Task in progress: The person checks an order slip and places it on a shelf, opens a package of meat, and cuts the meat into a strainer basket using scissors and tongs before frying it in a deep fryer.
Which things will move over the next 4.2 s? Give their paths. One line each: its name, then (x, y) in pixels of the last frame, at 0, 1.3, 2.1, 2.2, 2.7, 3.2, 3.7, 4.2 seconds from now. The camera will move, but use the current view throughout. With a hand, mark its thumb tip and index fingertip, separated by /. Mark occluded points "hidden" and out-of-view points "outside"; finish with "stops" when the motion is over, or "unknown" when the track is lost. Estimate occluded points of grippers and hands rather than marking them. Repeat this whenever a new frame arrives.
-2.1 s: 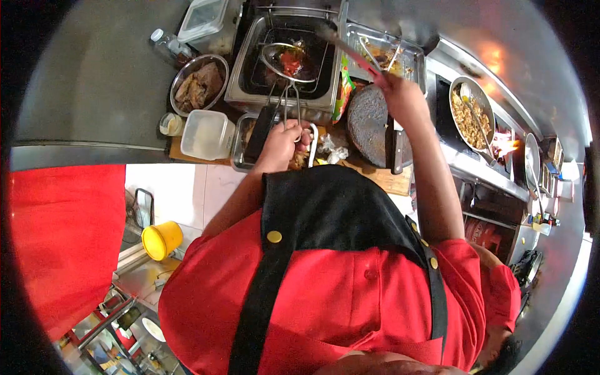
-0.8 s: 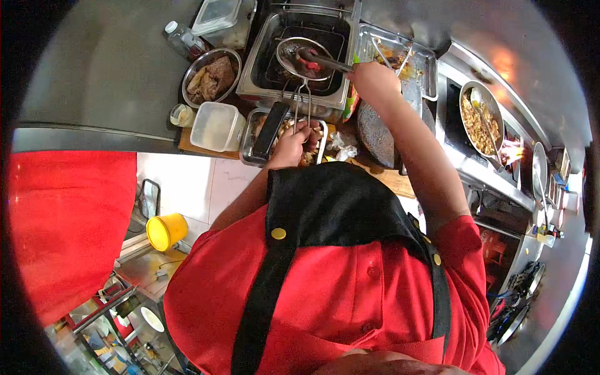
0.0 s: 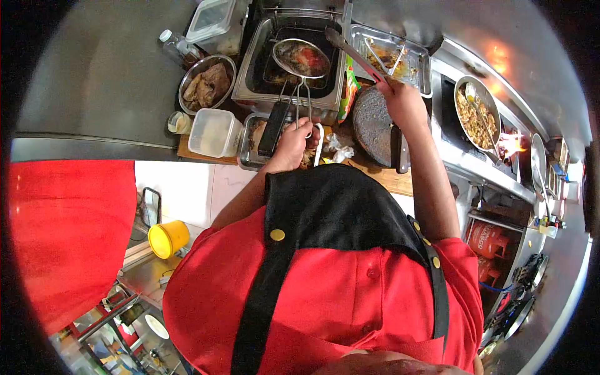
long metal tongs: (358, 58) (391, 109) stops
small clear plastic bag of meat: (338, 149) (338, 149) (338, 149) (338, 149) (365, 130) (362, 126) (352, 131) (352, 136)
left hand: (309, 121)/(318, 124) (302, 192)/(312, 193) (350, 141)/(352, 138) (359, 138)/(361, 134) (374, 138)/(377, 130) (356, 121)/(360, 117) (358, 122)/(359, 127) (362, 132)/(363, 125)
right hand: (380, 84)/(386, 84) (374, 164)/(369, 161) (392, 175)/(387, 170) (391, 167)/(388, 158) (380, 133)/(378, 125) (377, 133)/(381, 121) (369, 134)/(376, 130) (372, 134)/(374, 131)

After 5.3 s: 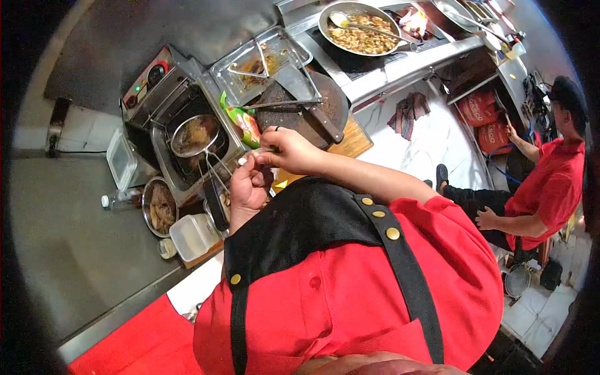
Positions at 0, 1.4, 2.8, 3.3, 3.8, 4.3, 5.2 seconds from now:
small clear plastic bag of meat: (258, 156) (283, 151) (284, 164) (285, 168) stops
left hand: (250, 156)/(256, 153) (257, 155)/(249, 151) (277, 169)/(273, 157) (272, 172)/(273, 163) (270, 172)/(272, 169) (280, 177)/(279, 173) (278, 174)/(275, 166)
right hand: (259, 162)/(264, 150) (290, 143)/(281, 142) (285, 181)/(277, 162) (288, 175)/(281, 165) (288, 170)/(283, 164) (289, 168)/(281, 160) (283, 168)/(281, 163)

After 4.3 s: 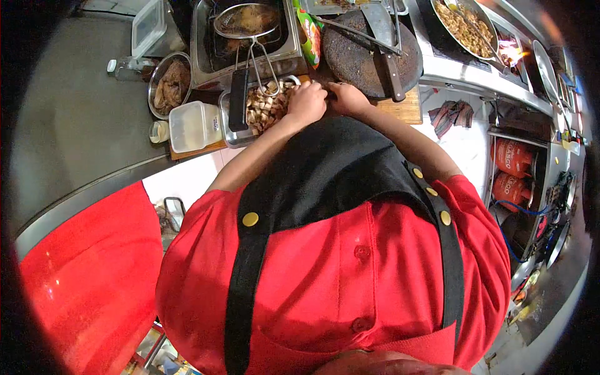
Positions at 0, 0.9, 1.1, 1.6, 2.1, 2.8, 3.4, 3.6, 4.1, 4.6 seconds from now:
brown cooked meat pieces: hidden hidden hidden (311, 96) (348, 61) (362, 55) stops
left hand: (322, 102)/(322, 97) (321, 98)/(320, 89) (323, 97)/(321, 87) (311, 86)/(315, 84) (347, 57)/(347, 51) (321, 107)/(318, 102) (316, 107)/(313, 99) (317, 103)/(314, 97) (318, 91)/(310, 86) (314, 91)/(306, 87)
right hand: (333, 98)/(328, 86) (328, 95)/(327, 90) (327, 90)/(328, 84) (333, 94)/(330, 84) (338, 103)/(334, 94) (336, 109)/(337, 100) (339, 105)/(341, 98) (337, 104)/(334, 97) (328, 107)/(332, 103) (332, 93)/(333, 90)

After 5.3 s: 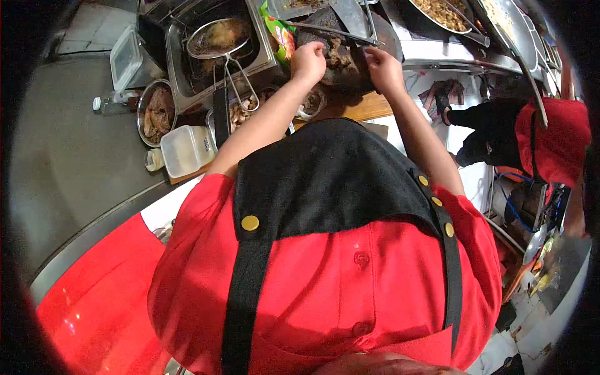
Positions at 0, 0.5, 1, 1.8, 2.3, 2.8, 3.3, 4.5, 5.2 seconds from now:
long metal tongs: (337, 33) (337, 33) (337, 33) (337, 33) (337, 33) (337, 33) (337, 33) outside (206, 24)
cleaver with dark handle: (356, 23) (358, 25) (387, 56) (339, 63) (350, 82) (380, 77) (376, 58) (354, 48) (354, 48)
left hand: (322, 50)/(321, 45) (337, 55)/(338, 50) (333, 54)/(330, 53) (322, 71)/(315, 66) (321, 72)/(314, 66) (327, 55)/(325, 46) (329, 57)/(337, 43) (236, 118)/(244, 110) (246, 107)/(254, 98)
right hand: (367, 56)/(366, 50) (372, 68)/(375, 55) (394, 97)/(395, 88) (371, 116)/(375, 95) (381, 126)/(385, 114) (395, 124)/(396, 123) (394, 107)/(399, 89) (339, 24)/outside (270, 2)/outside

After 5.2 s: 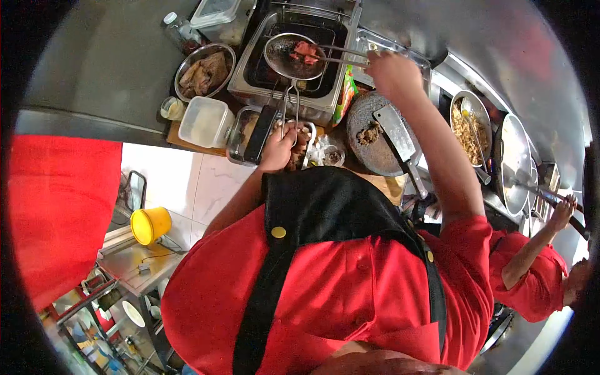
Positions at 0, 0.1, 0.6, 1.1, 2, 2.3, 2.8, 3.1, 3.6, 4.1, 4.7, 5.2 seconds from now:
long metal tongs: (339, 54) (329, 55) (321, 45) (315, 46) (357, 48) (342, 59) (323, 60) (317, 58) (312, 59) (332, 56) (420, 63) (416, 73)
red meat pieces: (306, 53) (304, 50) (300, 50) (303, 62) (309, 53) (304, 55) (299, 54) (295, 57) (294, 58) (307, 60) (298, 55) (295, 55)
left hand: (293, 129)/(302, 127) (293, 129)/(302, 127) (295, 128)/(302, 126) (294, 125)/(302, 126) (307, 121)/(316, 121) (307, 123)/(317, 123) (308, 123)/(318, 124) (308, 123)/(317, 123) (309, 123)/(317, 124) stops
right hand: (375, 71)/(376, 64) (359, 65)/(361, 63) (357, 50)/(361, 51) (355, 60)/(358, 60) (378, 67)/(384, 69) (370, 73)/(373, 74) (347, 65)/(348, 67) (343, 65)/(344, 66) (341, 67)/(343, 67) (353, 58)/(352, 56) (426, 87)/(429, 85) (427, 105)/(428, 110)

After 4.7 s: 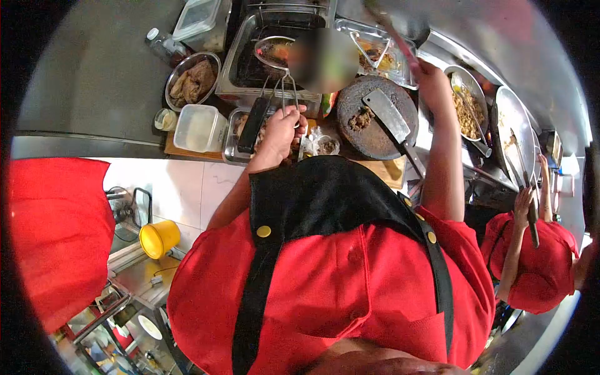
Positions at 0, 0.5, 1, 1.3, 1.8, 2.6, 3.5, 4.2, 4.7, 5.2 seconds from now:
long metal tongs: (397, 39) (396, 51) (316, 55) (292, 55) (357, 63) (416, 107) (331, 193) (355, 278) (395, 280) (410, 275)
left hand: (298, 111)/(305, 110) (300, 113)/(308, 112) (299, 117)/(307, 114) (297, 116)/(305, 114) (296, 117)/(305, 114) (313, 140)/(320, 144) (331, 213)/(333, 205) (342, 259)/(341, 250) (377, 281)/(373, 274) (403, 279)/(398, 274)
right hand: (409, 63)/(413, 62) (413, 82)/(415, 87) (346, 73)/(349, 70) (308, 68)/(312, 66) (364, 77)/(365, 77) (412, 138)/(412, 142) (325, 255)/(333, 243) (332, 308)/(334, 306) (346, 337)/(347, 336) (375, 348)/(373, 347)

